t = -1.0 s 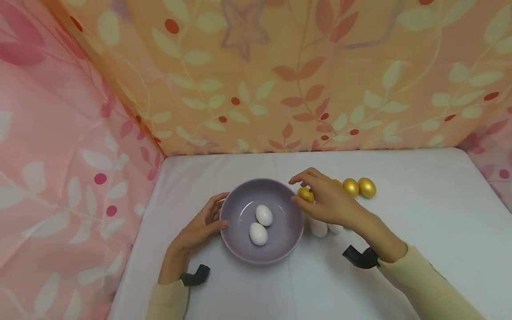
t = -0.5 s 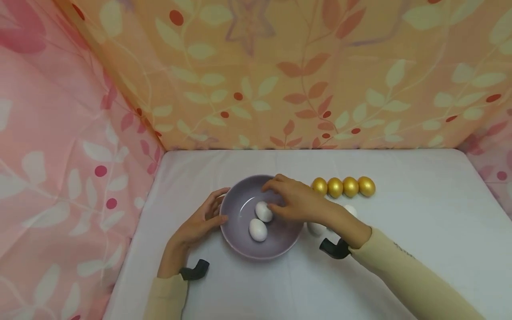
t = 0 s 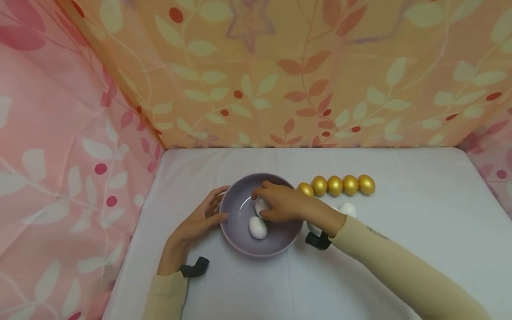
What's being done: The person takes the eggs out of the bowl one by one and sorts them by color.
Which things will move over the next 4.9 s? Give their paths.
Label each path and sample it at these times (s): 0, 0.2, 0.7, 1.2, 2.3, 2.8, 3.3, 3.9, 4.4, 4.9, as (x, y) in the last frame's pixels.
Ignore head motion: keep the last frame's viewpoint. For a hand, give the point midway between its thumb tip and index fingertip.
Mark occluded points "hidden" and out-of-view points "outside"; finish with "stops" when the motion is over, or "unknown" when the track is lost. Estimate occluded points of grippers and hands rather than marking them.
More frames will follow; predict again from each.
white egg: (262, 208) (259, 208) (255, 207) (255, 206) (271, 202) (280, 197) (297, 199) (318, 204) (342, 208) (362, 209)
right hand: (256, 208) (256, 210) (252, 210) (251, 210) (267, 204) (278, 201) (294, 201) (318, 205) (340, 208) (358, 206)

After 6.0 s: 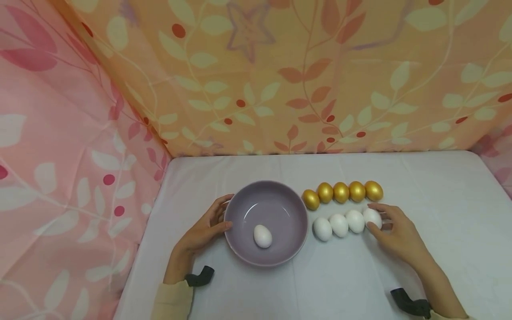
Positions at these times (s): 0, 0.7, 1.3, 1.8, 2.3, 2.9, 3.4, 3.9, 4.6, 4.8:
white egg: (262, 236) (262, 236) (262, 236) (262, 236) (261, 235) (258, 228) (258, 227) (264, 220) (289, 208) (304, 206)
right hand: (370, 216) (343, 201) (294, 205) (262, 220) (253, 235) (254, 231) (255, 232) (258, 223) (284, 210) (300, 206)

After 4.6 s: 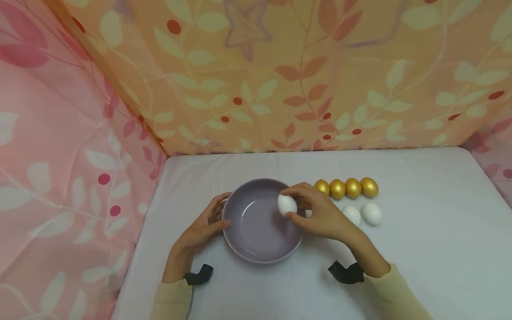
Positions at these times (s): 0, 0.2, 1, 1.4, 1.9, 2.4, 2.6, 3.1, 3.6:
white egg: (287, 205) (301, 203) (358, 198) (380, 194) (388, 198) (387, 208) (386, 209) (384, 211) (382, 210)
right hand: (283, 207) (298, 204) (357, 199) (381, 194) (389, 198) (385, 207) (383, 208) (381, 209) (383, 206)

